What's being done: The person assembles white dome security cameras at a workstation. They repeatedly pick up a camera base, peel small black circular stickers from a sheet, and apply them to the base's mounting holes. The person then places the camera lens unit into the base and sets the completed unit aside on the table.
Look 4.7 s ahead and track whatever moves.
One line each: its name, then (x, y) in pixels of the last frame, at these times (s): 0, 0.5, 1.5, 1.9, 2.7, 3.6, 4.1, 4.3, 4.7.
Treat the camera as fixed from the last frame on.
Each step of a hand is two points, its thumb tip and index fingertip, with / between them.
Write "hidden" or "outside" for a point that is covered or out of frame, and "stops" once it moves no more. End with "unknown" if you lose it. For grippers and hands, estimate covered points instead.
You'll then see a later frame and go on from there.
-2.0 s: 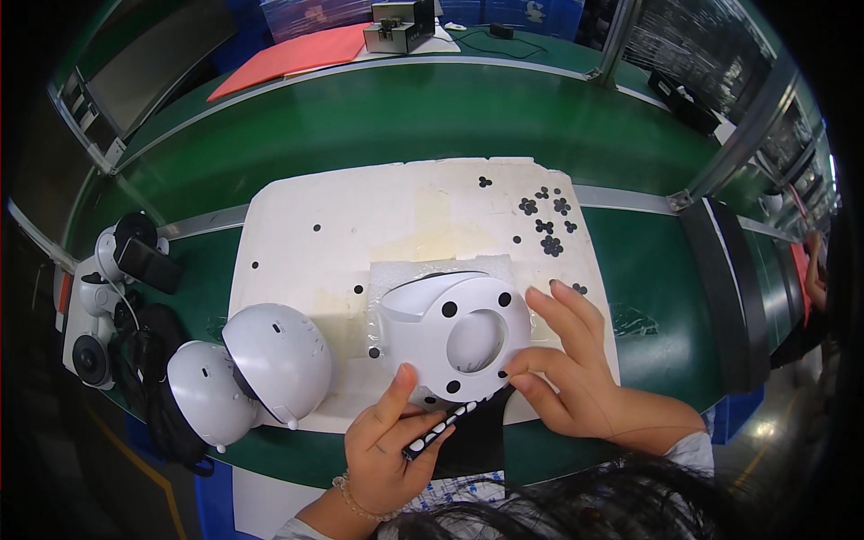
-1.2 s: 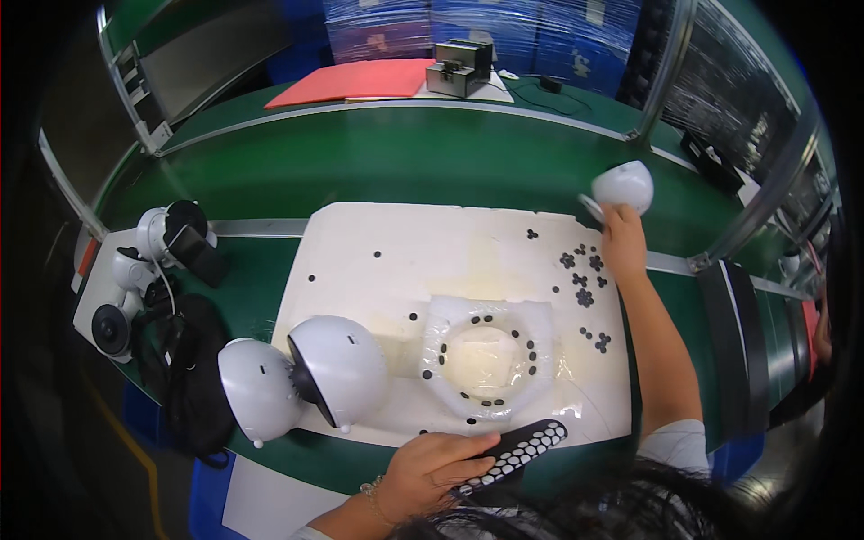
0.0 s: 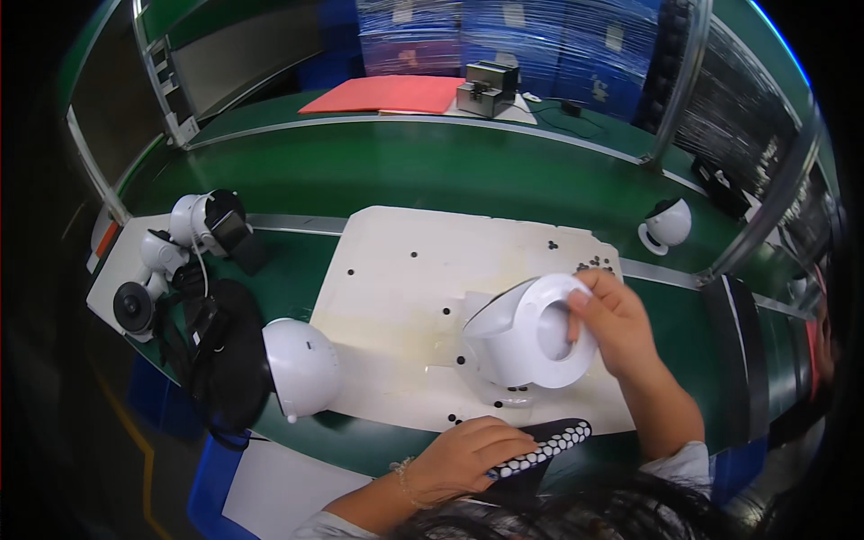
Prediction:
white dome camera: (527, 333) (540, 344) (540, 344) (541, 339) (552, 331) (552, 322) (538, 319) (541, 325) (547, 332)
black sticker sheet: (537, 452) (513, 422) (513, 424) (525, 420) (527, 421) (522, 425) stops
left hand: (496, 470)/(531, 442) (486, 423)/(478, 410) (492, 429)/(483, 418) (505, 425)/(501, 413) (499, 434)/(505, 420) (498, 436)/(507, 417) (498, 440)/(510, 415) (501, 437)/(510, 414) (501, 430)/(506, 416)
right hand: (574, 293)/(561, 293) (553, 419)/(563, 377) (558, 432)/(561, 426) (574, 372)/(603, 323) (584, 328)/(621, 255) (571, 341)/(590, 295) (541, 344)/(533, 315) (556, 373)/(549, 355) (553, 392)/(553, 388)

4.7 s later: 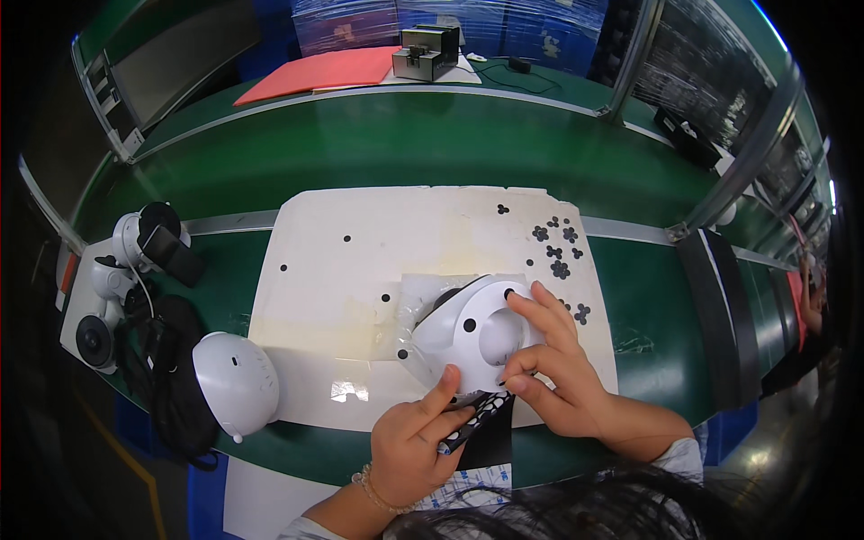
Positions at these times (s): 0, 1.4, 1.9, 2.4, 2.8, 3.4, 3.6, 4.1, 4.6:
white dome camera: (474, 336) (498, 328) (495, 330) (586, 159) (570, 169) stops
white dome camera: (235, 383) (235, 383) (235, 383) (235, 383) (235, 383) (242, 374) (308, 343) (480, 326) (480, 328)
black sticker sheet: (479, 425) (483, 419) (482, 417) (500, 422) (524, 448) (510, 457) (510, 457) (482, 428) (480, 431)
left hand: (460, 427)/(462, 413) (458, 427)/(458, 413) (459, 425)/(461, 410) (464, 449)/(476, 424) (476, 470)/(493, 463) (465, 478)/(482, 463) (464, 483)/(483, 464) (450, 446)/(446, 424) (455, 437)/(445, 424)
right hand: (510, 385)/(511, 380) (539, 354)/(536, 348) (546, 348)/(544, 322) (579, 196)/(575, 180) (492, 234)/(474, 222) (325, 414)/(302, 392) (343, 351)/(341, 332) (547, 331)/(559, 288) (510, 437)/(502, 439)

